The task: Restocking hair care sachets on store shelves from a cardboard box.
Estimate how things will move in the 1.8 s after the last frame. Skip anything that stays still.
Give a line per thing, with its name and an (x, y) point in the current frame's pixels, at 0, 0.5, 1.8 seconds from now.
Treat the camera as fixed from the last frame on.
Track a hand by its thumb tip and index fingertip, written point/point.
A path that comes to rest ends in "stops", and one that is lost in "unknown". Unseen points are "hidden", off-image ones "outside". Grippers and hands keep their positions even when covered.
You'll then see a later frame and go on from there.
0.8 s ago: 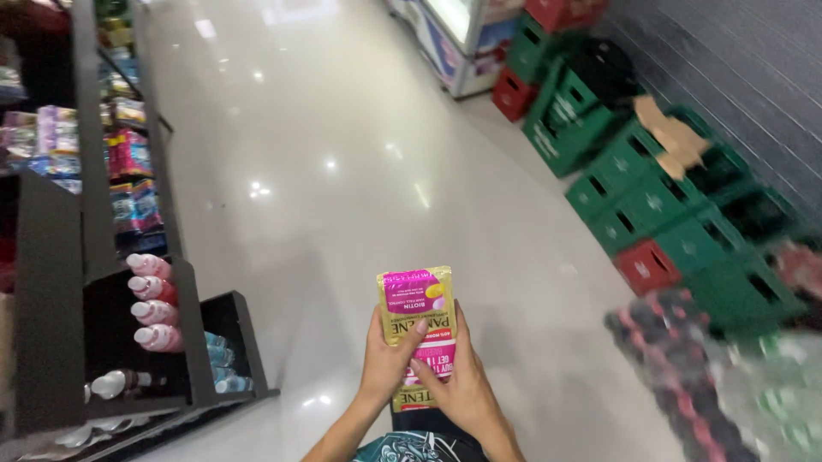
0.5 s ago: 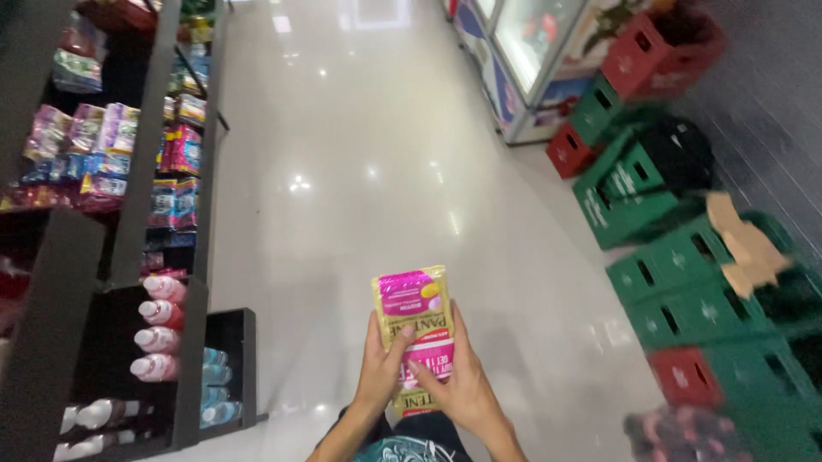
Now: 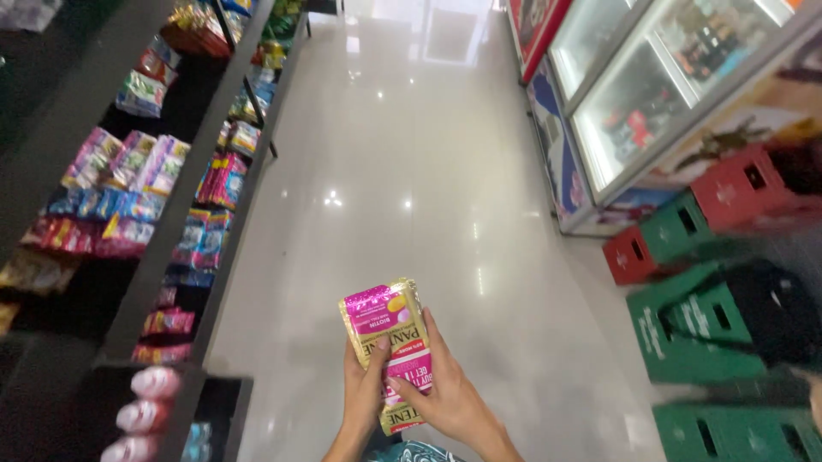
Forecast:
bundle of pink and gold Pantene sachets: (389, 349) (393, 150) outside
left hand: (382, 338)/(377, 322) (390, 145)/(382, 144) outside
right hand: (395, 380)/(431, 307) (395, 161)/(420, 122) outside

